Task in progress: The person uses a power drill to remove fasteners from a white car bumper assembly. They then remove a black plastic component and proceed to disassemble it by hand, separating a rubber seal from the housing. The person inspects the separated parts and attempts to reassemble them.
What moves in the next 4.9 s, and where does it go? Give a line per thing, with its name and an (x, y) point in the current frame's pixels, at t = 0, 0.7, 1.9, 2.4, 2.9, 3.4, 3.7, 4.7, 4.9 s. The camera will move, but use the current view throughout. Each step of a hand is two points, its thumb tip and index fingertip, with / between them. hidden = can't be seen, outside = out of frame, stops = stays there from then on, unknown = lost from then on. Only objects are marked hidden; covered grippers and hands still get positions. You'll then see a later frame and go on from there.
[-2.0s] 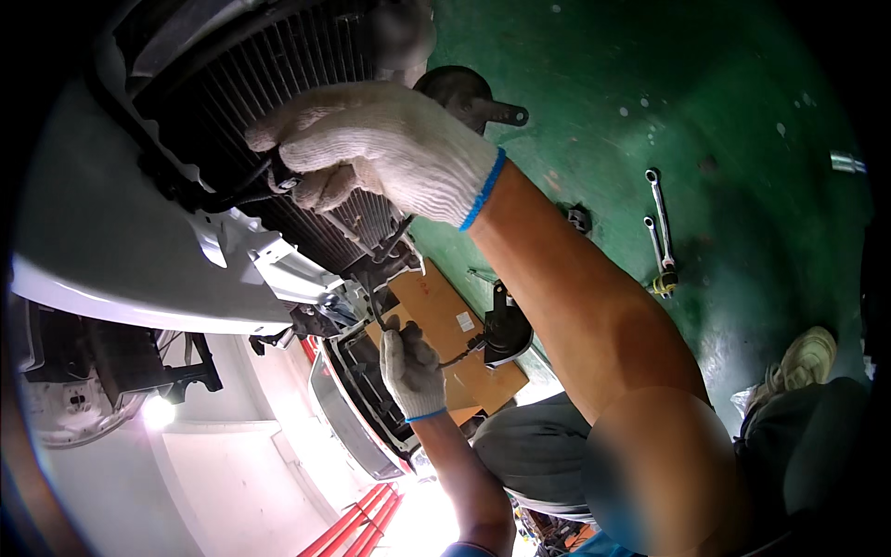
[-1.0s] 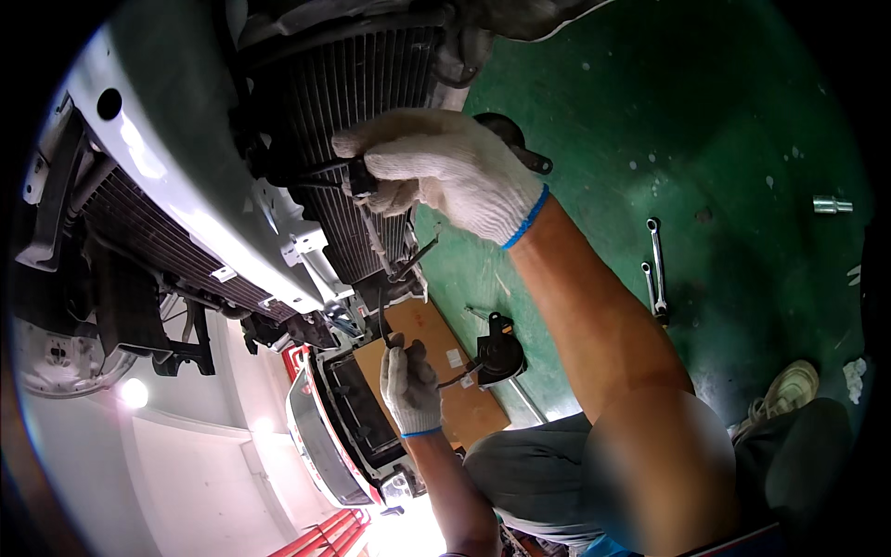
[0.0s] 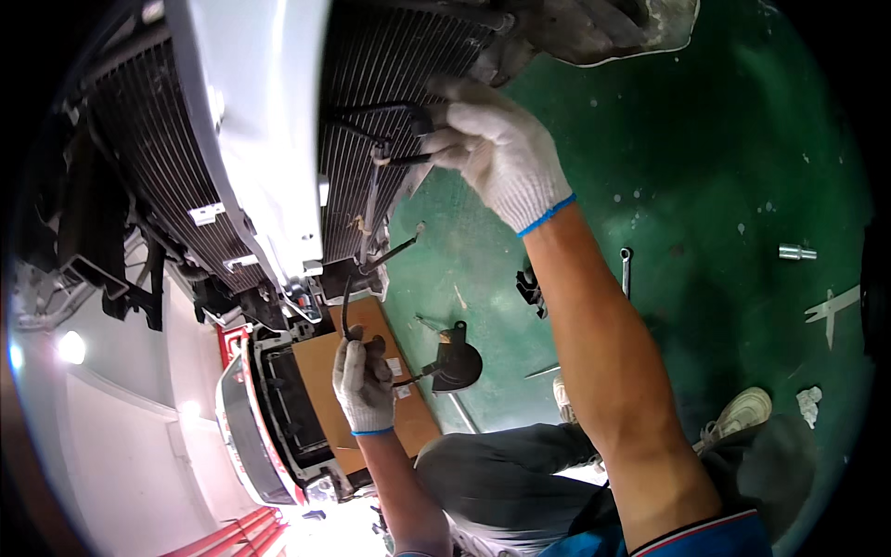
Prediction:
black car horn with metal bracket: (519, 148) (506, 155) (522, 173) (506, 186) (487, 212) (423, 258) (385, 263) (376, 249) (366, 257)
black car horn with metal bracket: (457, 365) (402, 385) (392, 365) (380, 357) (373, 350) (387, 336) (385, 345) (421, 379) (397, 366)
black wiring harness: (368, 223) (351, 243) (352, 208) (349, 198) (331, 210) (322, 230) (300, 255) (397, 347) (320, 285)
left hand: (355, 344)/(360, 328) (325, 368)/(328, 343) (319, 324)/(331, 303) (315, 323)/(321, 301) (309, 314)/(314, 297) (347, 300)/(340, 272) (373, 331)/(328, 274) (329, 307)/(371, 265) (323, 312)/(362, 264)
right hand: (460, 105)/(438, 88) (523, 149)/(505, 97) (534, 191)/(519, 158) (512, 211)/(505, 163) (489, 245)/(484, 191) (375, 286)/(401, 241) (329, 283)/(367, 276) (378, 290)/(312, 267) (353, 292)/(287, 286)

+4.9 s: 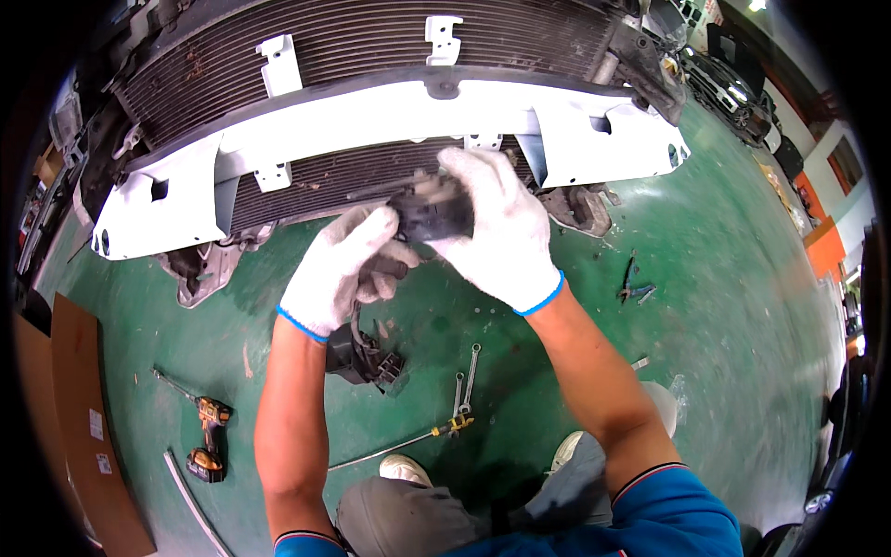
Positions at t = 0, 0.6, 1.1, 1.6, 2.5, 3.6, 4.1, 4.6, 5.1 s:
black car horn with metal bracket: (434, 213) (450, 244) (529, 220) (455, 208) (498, 285) (504, 275) (505, 264) (494, 289) (502, 299)
black car horn with metal bracket: (354, 355) (354, 356) (362, 348) (357, 343) (360, 350) (349, 342) (354, 341) (365, 329) (390, 337)
black wiring harness: (383, 188) (374, 211) (426, 201) (433, 208) (436, 209) (430, 193) (430, 186) (438, 196) (454, 202)
left hand: (390, 212)/(398, 217) (403, 258)/(406, 237) (380, 251)/(391, 238) (358, 288)/(361, 274) (369, 274)/(373, 259) (357, 265)/(360, 248) (372, 264)/(373, 247) (466, 321)/(455, 249) (494, 318)/(484, 256)
right hand: (435, 225)/(448, 155) (442, 223)/(444, 176) (523, 276)/(517, 259) (512, 250)/(522, 199) (514, 271)/(490, 257) (516, 257)/(487, 249) (498, 265)/(502, 261) (487, 239)/(471, 262) (513, 232)/(492, 264)

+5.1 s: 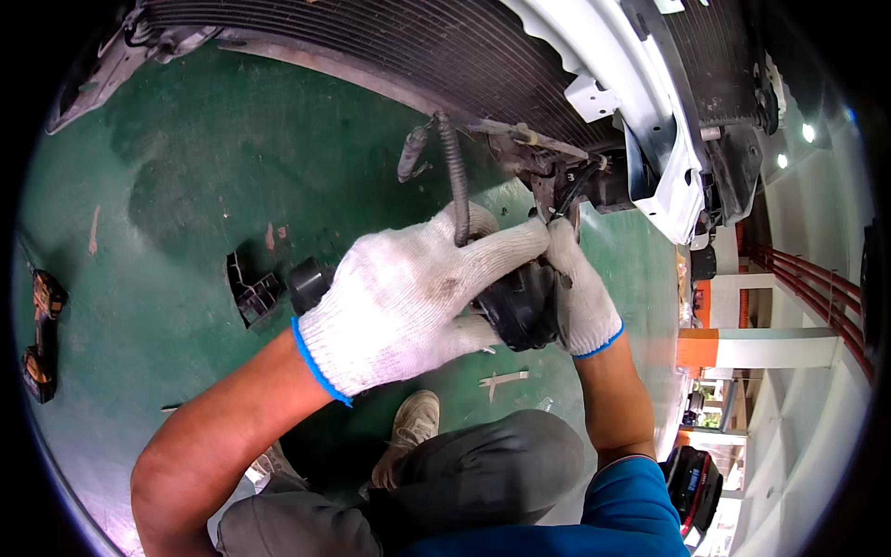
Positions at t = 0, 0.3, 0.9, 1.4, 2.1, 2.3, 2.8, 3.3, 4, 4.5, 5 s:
black car horn with metal bracket: (521, 304) (515, 267) (488, 249) (517, 207) (494, 168) (459, 206) (469, 227) (473, 236) (465, 248) (435, 232) (448, 216)
black car horn with metal bracket: (310, 284) (297, 269) (303, 245) (339, 252) (422, 268) (390, 290) (323, 316) hidden hidden (276, 225) (313, 247)
black wiring harness: (508, 131) (499, 113) (490, 124) (508, 90) (552, 69) (504, 80) (500, 81) (510, 115) (489, 107) (515, 111) (464, 118)
left hand: (488, 319)/(530, 234) (495, 303)/(506, 201) (477, 293)/(482, 190) (493, 271)/(491, 160) (488, 220)/(482, 102) (452, 263)/(457, 145) (445, 261)/(464, 165) (434, 268)/(454, 175) (438, 278)/(451, 184) (410, 235)/(435, 177) (403, 231)/(425, 174)
right hand: (552, 215)/(488, 232) (601, 227)/(504, 233) (542, 289)/(527, 232) (523, 294)/(580, 178) (545, 227)/(557, 176) (583, 159)/(555, 151) (595, 132)/(570, 123) (607, 145)/(583, 130) (600, 164)/(581, 149) (611, 142)/(576, 120) (589, 140)/(564, 119)

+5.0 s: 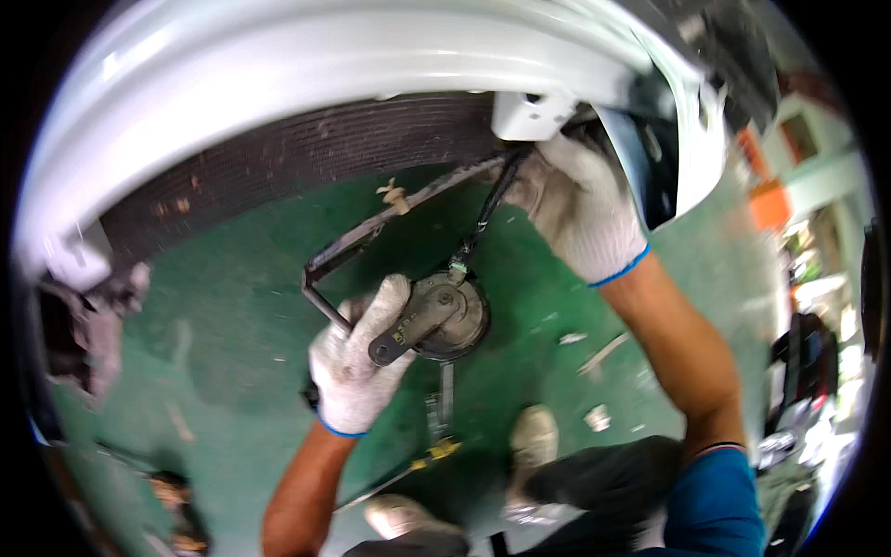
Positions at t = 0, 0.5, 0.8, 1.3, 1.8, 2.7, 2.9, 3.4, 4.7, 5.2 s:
black car horn with metal bracket: (445, 315) (359, 323) (437, 296) (477, 240) (478, 240) (528, 272) (543, 272) hidden (505, 226) (467, 30)
black car horn with metal bracket: (351, 380) (392, 382) (392, 382) (393, 382) (407, 401) (456, 465) (462, 492) outside (259, 372) (392, 393)
black wiring harness: (398, 206) (389, 200) (514, 88) (471, 69) (435, 74) (428, 168) (398, 104) (414, 143) (340, 210) (466, 317)
left hand: (416, 338)/(400, 286) (365, 351)/(311, 286) (336, 385)/(309, 350) (334, 416)/(292, 384) (305, 388)/(276, 372) (304, 472)/(230, 402) (243, 533)/(174, 448) unknown
right hand: (552, 137)/(510, 124) (544, 144)/(509, 143) (520, 127)/(484, 126) (525, 148)/(498, 141) (510, 155)/(492, 141) (523, 170)/(507, 160) (518, 158)/(505, 149) (473, 212)/(507, 157) (617, 151)/(518, 124) (549, 47)/(472, 39)

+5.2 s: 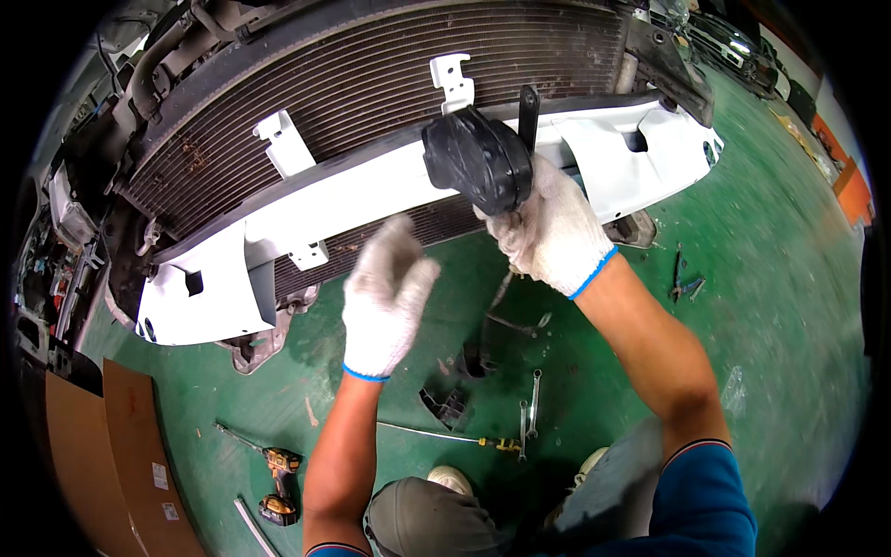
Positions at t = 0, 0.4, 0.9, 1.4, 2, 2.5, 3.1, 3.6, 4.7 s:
black car horn with metal bracket: (480, 160) (487, 170) (511, 114) (534, 93) (552, 89) (551, 89) (507, 133) (490, 289) (542, 224)
black wiring harness: (504, 285) (519, 268) (520, 261) (510, 269) (549, 313) (529, 258) (522, 261) (525, 225) hidden
left hand: (432, 268)/(401, 222) (471, 173)/(459, 115) (492, 121)/(472, 112) (535, 129)/(497, 101) (573, 170)/(510, 117) (503, 143)/(480, 113) (472, 154)/(478, 133) (504, 319)/(475, 261) (541, 309)/(477, 209)
right hand: (517, 154)/(484, 163) (531, 148)/(503, 187) (533, 152)/(547, 109) (563, 86)/(556, 62) (589, 80)/(570, 67) (588, 77)/(572, 70) (555, 122)/(524, 109) (529, 319)/(519, 253) (551, 247)/(531, 216)

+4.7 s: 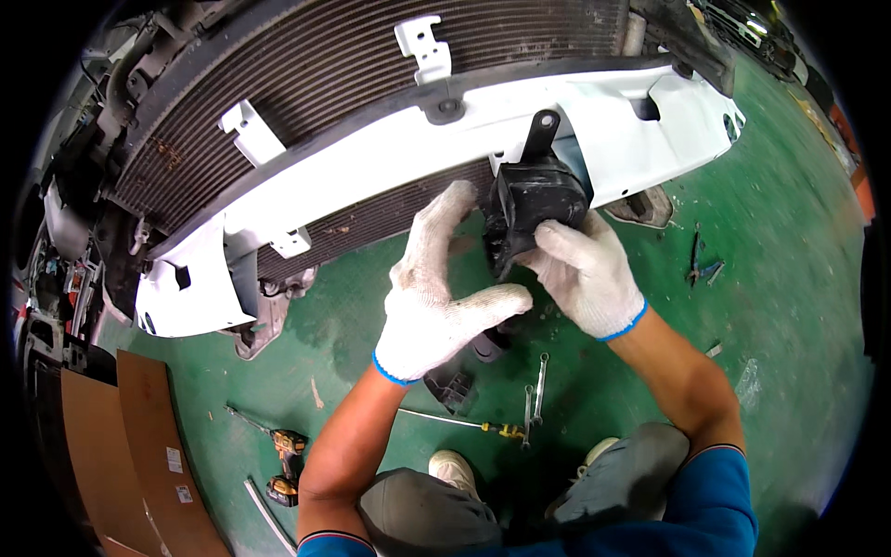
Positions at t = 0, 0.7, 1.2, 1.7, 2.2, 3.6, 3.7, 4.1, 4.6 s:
black car horn with metal bracket: (536, 203) (477, 216) (453, 215) (457, 193) (473, 210) (629, 256) (637, 262) (626, 250) (541, 282)
black car horn with metal bracket: (490, 343) (490, 343) (490, 343) (490, 343) (490, 343) (491, 336) (476, 333) (338, 361) (178, 226)
black wiring harness: hidden (499, 286) (490, 305) (493, 288) (494, 284) (530, 236) (496, 225) (442, 144) (382, 121)
left hand: (531, 300)/(462, 188) (485, 251)/(448, 191) (450, 232)/(426, 189) (452, 207)/(424, 162) (468, 225)/(440, 177) (500, 354)/(476, 314) (491, 354)/(462, 314) (385, 377)/(313, 318) (267, 221)/(155, 176)
right hand: (545, 229)/(525, 193) (503, 245)/(509, 180) (504, 269)/(515, 188) (504, 250)/(519, 166) (508, 252)/(519, 176) (628, 280)/(624, 201) (640, 277)/(634, 205) (624, 274)/(614, 181) (559, 306)/(541, 219)

